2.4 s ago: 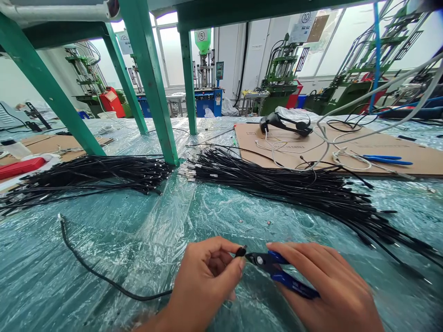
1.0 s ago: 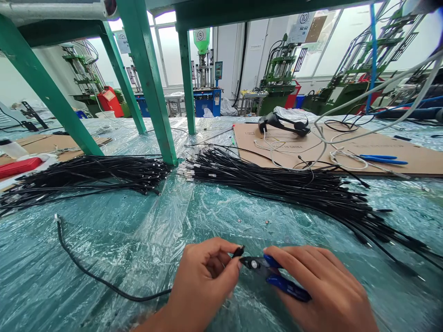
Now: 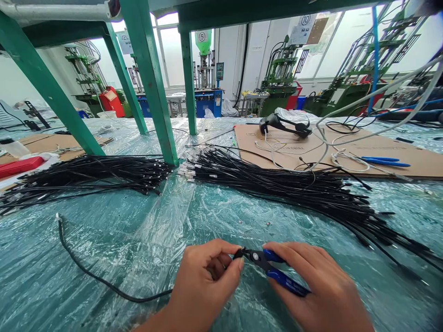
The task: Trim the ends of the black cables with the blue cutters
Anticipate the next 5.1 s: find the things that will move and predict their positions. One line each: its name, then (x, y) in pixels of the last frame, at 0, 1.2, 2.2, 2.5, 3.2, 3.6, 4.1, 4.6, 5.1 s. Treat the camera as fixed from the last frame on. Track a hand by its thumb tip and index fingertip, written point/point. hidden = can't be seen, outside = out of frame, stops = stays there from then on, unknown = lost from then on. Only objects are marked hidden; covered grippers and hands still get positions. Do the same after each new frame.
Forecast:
blue-handled flush cutters: (270, 265) (270, 264) (270, 265) (271, 265) (272, 273) (280, 263) (281, 259) (284, 262) (277, 263)
black cable with connectors: (141, 301) (140, 301) (141, 301) (140, 300) (141, 299) (139, 281) (140, 238) (147, 234) (162, 252)
left hand: (245, 258)/(247, 258) (243, 259)/(246, 259) (241, 259)/(246, 260) (240, 259)/(247, 259) (238, 260)/(245, 257) (240, 258)/(238, 243) (237, 251)/(244, 252) (237, 255)/(245, 247) (246, 246)/(249, 251)
right hand: (278, 262)/(267, 250) (276, 262)/(269, 248) (281, 262)/(268, 248) (276, 263)/(268, 248) (277, 267)/(265, 253) (278, 260)/(271, 244) stops

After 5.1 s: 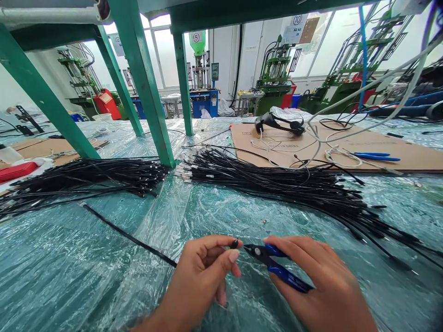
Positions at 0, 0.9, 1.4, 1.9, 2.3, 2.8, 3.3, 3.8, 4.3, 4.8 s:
blue-handled flush cutters: (272, 260) (269, 262) (272, 266) (271, 262) (270, 263) (272, 268) (270, 262) (270, 261) (273, 270) (270, 263)
left hand: (242, 244)/(245, 249) (247, 253)/(243, 251) (246, 252)/(245, 252) (245, 251)/(245, 250) (244, 254)/(246, 253) (242, 253)/(243, 250) (243, 251)/(241, 248) (244, 254)/(240, 249) (246, 256)/(238, 253) (246, 258)/(237, 255)

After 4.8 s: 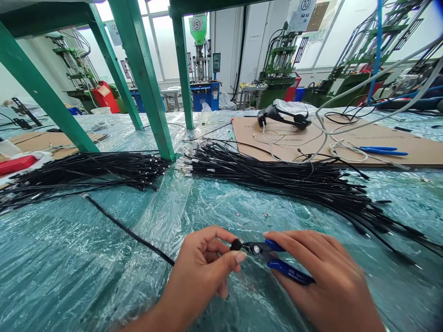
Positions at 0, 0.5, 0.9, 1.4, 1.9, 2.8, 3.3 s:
left hand: (248, 251)/(239, 248) (248, 250)/(239, 247) (246, 247)/(241, 246) (245, 241)/(248, 244) (244, 243)/(250, 248) (240, 236)/(235, 281) (242, 236)/(234, 278)

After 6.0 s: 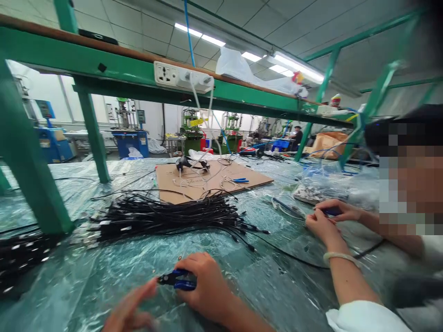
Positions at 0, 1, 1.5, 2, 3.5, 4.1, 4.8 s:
blue-handled flush cutters: (176, 279) (176, 283) (182, 270) (195, 250) (167, 287) stops
right hand: (169, 288)/(176, 274) (179, 280)/(165, 277) (178, 277)/(175, 264) (183, 266)/(188, 244) (166, 291)/(157, 273) (177, 282)/(163, 271) (176, 283)/(162, 274)

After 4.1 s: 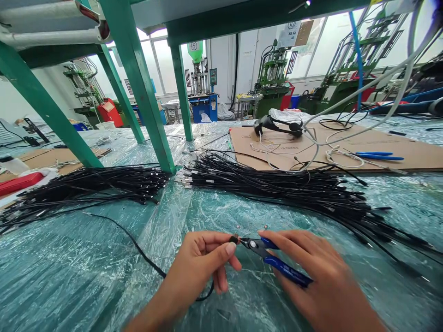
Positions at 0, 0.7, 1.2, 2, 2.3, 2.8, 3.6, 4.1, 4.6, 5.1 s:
left hand: (243, 239)/(244, 246) (243, 243)/(242, 247) (242, 244)/(244, 246) (241, 242)/(243, 247) (241, 244)/(238, 245) (244, 245)/(244, 248) (240, 240)/(245, 246) (241, 238)/(248, 241) (244, 242)/(249, 241) (239, 238)/(245, 269)

